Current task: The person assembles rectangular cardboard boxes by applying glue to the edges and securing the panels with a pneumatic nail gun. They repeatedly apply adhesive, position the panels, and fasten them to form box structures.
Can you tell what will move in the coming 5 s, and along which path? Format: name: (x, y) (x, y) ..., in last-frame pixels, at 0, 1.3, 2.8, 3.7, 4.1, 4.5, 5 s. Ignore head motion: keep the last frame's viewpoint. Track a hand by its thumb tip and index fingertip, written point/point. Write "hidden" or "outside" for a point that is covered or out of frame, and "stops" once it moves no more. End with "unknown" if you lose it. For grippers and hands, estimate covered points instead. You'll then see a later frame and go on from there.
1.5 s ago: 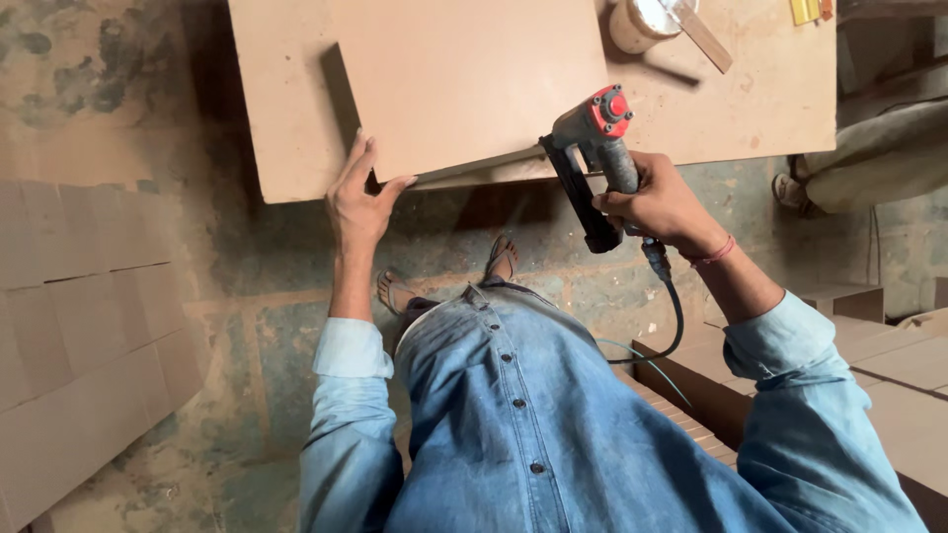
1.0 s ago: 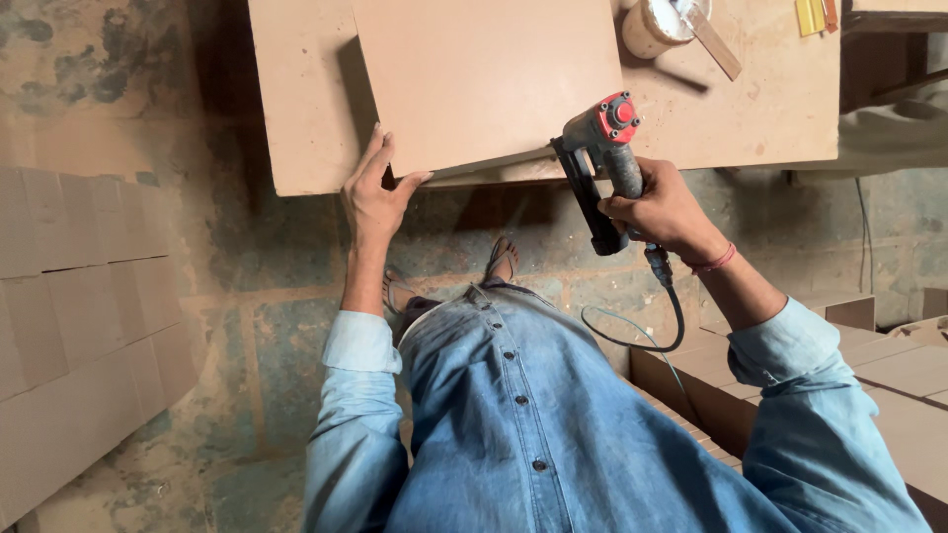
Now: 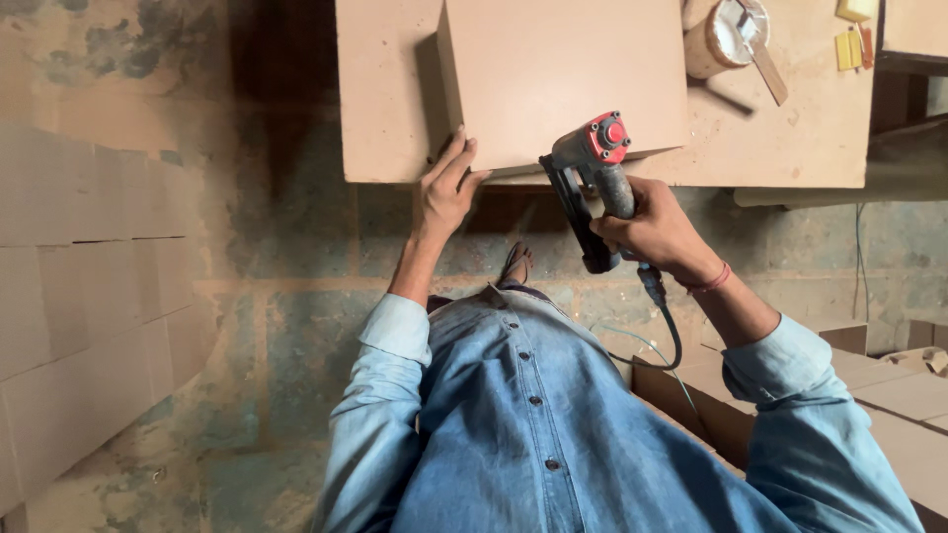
tan rectangular board box: (563, 74) (550, 79) (486, 71) (503, 72) (504, 70) (515, 79) (526, 86)
red and grey pneumatic nail gun: (595, 181) (712, 144) (711, 89) (692, 108) (687, 109) (673, 142) (660, 168)
left hand: (480, 172)/(470, 141) (467, 149)/(445, 116) (614, 107)/(616, 68) (590, 164)/(588, 147) (593, 157)/(592, 138) (583, 188)/(567, 165) (578, 196)/(571, 181)
right hand: (596, 226)/(593, 208) (683, 174)/(693, 173) (721, 128)/(710, 109) (716, 150)/(708, 133) (710, 148)/(709, 136) (704, 179)/(694, 159) (697, 204)/(675, 183)

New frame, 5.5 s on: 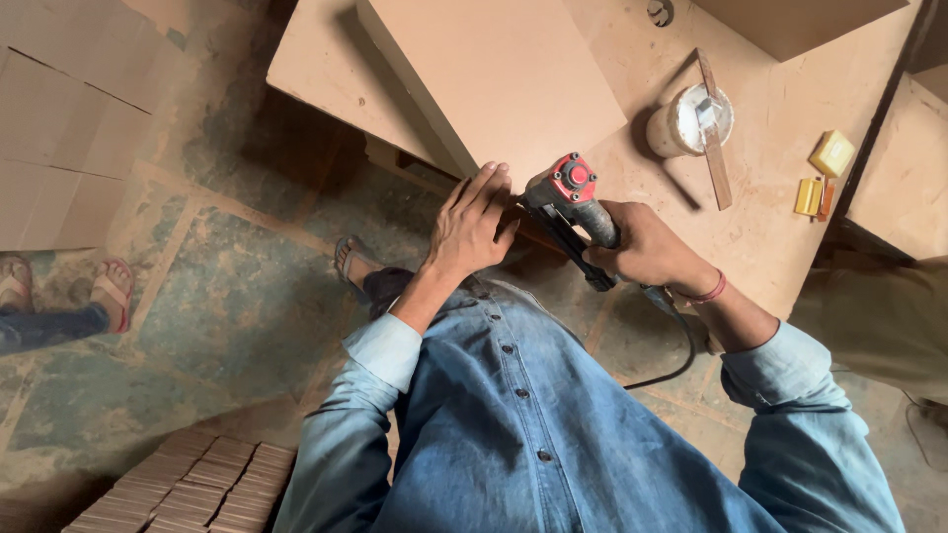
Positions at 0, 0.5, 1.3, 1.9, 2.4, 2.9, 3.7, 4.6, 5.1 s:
tan rectangular board box: (492, 81) (482, 63) (476, 46) (476, 45) (479, 49) (484, 45) (486, 55) (487, 69) (485, 81)
red and grey pneumatic nail gun: (570, 212) (635, 188) (673, 195) (675, 106) (651, 129) (624, 162) (590, 195) (640, 204) (624, 216)
left hand: (511, 220)/(507, 185) (441, 202)/(440, 153) (541, 117)/(535, 48) (575, 138)/(592, 108) (561, 154)/(563, 133) (539, 186)/(535, 155) (508, 221)/(528, 155) (434, 149)/(391, 77) (533, 180)/(544, 168)
right hand: (594, 258)/(578, 233) (633, 235)/(635, 214) (666, 239)/(669, 217) (679, 152)/(687, 145) (664, 175)/(664, 160) (642, 207)/(630, 179) (612, 241)/(600, 217) (624, 243)/(629, 226) (609, 257)/(614, 230)

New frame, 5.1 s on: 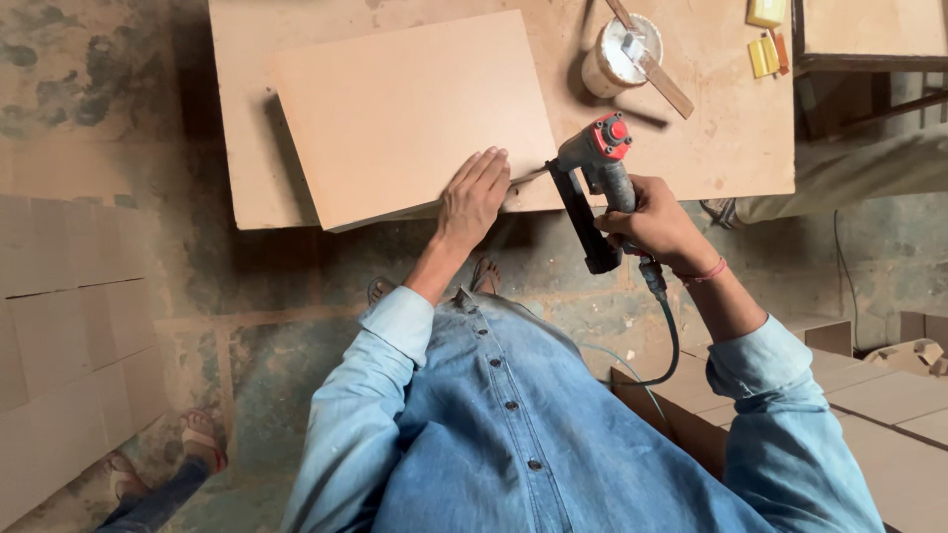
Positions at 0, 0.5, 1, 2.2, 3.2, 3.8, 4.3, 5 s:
tan rectangular board box: (415, 118) (414, 117) (412, 116) (451, 91) stops
red and grey pneumatic nail gun: (597, 181) (573, 185) (556, 187) (653, 172) (656, 159) (681, 137) (665, 150) (665, 150)
left hand: (499, 180)/(504, 165) (482, 182)/(485, 168) (470, 192)/(473, 188) (579, 237)/(574, 266) (610, 222)/(601, 245) (657, 210)/(645, 230) (638, 223)/(634, 232) (639, 222)/(630, 232)
right hand: (601, 222)/(593, 196) (583, 230)/(576, 206) (562, 234)/(564, 216) (675, 164)/(669, 158) (678, 154)/(682, 155) (792, 40)/(806, 39) (771, 40)/(775, 43) (774, 43)/(777, 41)

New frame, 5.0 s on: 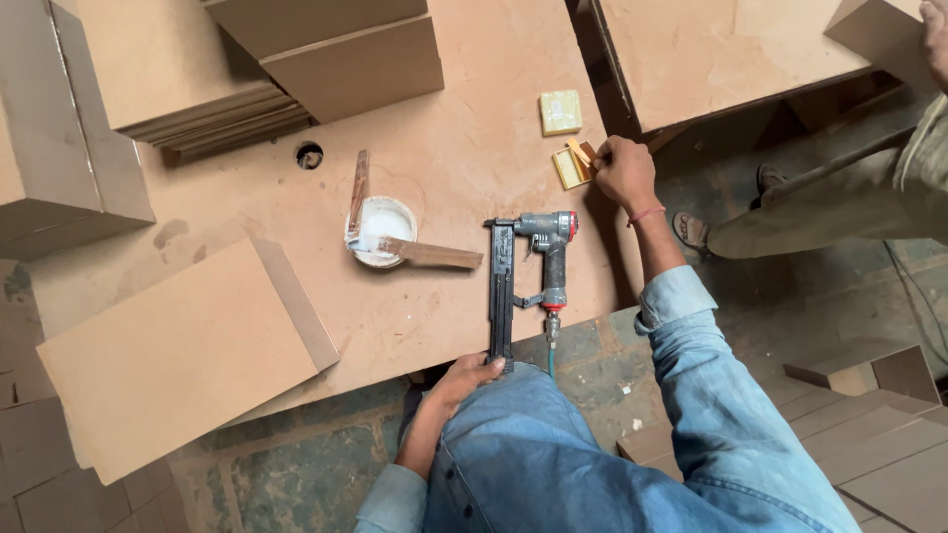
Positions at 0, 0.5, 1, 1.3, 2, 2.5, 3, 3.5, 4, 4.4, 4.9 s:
red and grey pneumatic nail gun: (527, 272) (528, 274) (529, 272) (518, 271) (518, 268) (528, 251) (527, 250) (519, 249) (515, 260) stops
copper-coloured nail strip: (590, 154) (587, 154) (587, 160) (508, 237) (503, 241) (509, 214) (506, 213) (500, 214) (498, 224) stops
left hand: (504, 361)/(509, 365) (506, 361)/(510, 367) (507, 361)/(511, 365) (509, 359)/(510, 368) (510, 357)/(513, 365) (512, 322)/(526, 339) (511, 306)/(526, 322) (502, 307)/(517, 322) (499, 326)/(512, 342) (498, 321)/(512, 338) (494, 317)/(507, 334)
right hand: (592, 155)/(596, 151) (591, 153)/(595, 153) (591, 163)/(591, 164) (513, 241)/(514, 236) (525, 262)/(514, 243) (541, 239)/(520, 213) (543, 245)/(510, 216) (536, 231)/(505, 218) (536, 242)/(504, 229) (538, 244)/(505, 233) (530, 246)/(504, 231)

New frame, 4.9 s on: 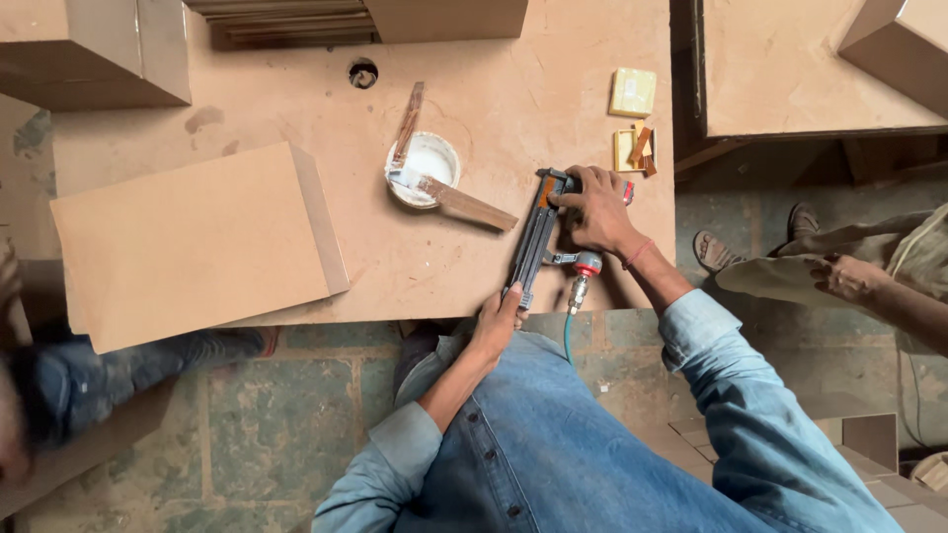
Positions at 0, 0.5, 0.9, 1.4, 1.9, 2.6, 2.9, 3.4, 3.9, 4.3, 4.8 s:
left hand: (517, 284)/(525, 304) (521, 314)/(526, 332) (525, 305)/(529, 325) (524, 303)/(528, 322) (523, 318)/(528, 335) (524, 307)/(529, 324) (524, 319)/(527, 335) (520, 322)/(525, 338) (518, 309)/(525, 327) (516, 301)/(522, 318) (520, 290)/(524, 310)

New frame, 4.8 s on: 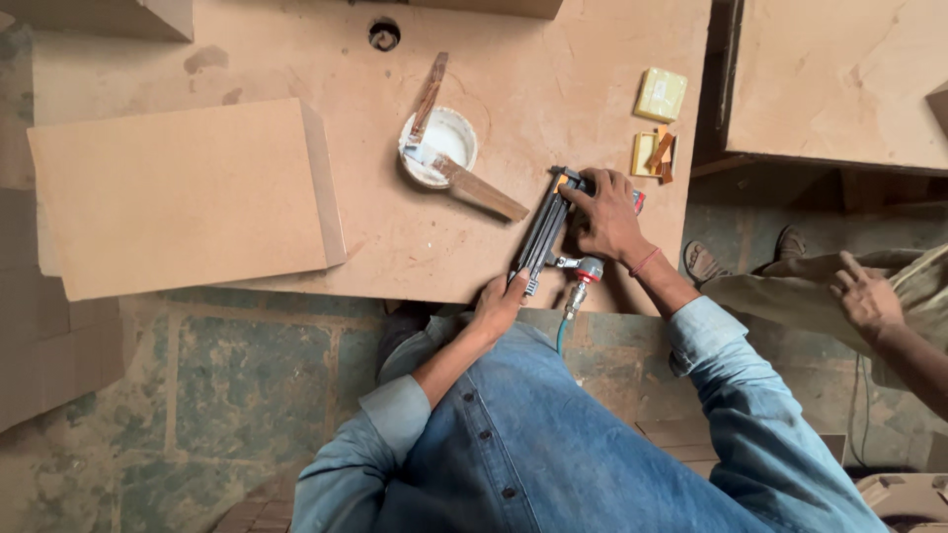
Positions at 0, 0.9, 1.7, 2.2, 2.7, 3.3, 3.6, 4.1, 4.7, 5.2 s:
tan rectangular board box: (187, 197) (187, 197) (187, 197) (191, 202) (202, 202) (178, 204) (177, 203) (172, 209) (143, 214) (140, 215)
red and grey pneumatic nail gun: (560, 231) (569, 231) (591, 271) (385, 305) (360, 301) (300, 306) (299, 307) (293, 309) (240, 323) (244, 320)
left hand: (523, 275)/(523, 295) (544, 263)/(532, 281) (395, 281)/(386, 257) (316, 263)/(328, 243) (331, 263)/(343, 243) (266, 271)/(273, 256) (270, 268)/(277, 254) (266, 275)/(271, 258) (205, 285)/(211, 270) (212, 285)/(218, 271)
right hand: (582, 229)/(564, 188) (587, 231)/(619, 180) (582, 287)/(586, 271) (390, 310)/(400, 334) (352, 309)/(374, 329) (291, 314)/(321, 334) (289, 313)/(317, 332) (289, 318)/(304, 324) (229, 331)/(260, 351) (231, 329)/(259, 346)

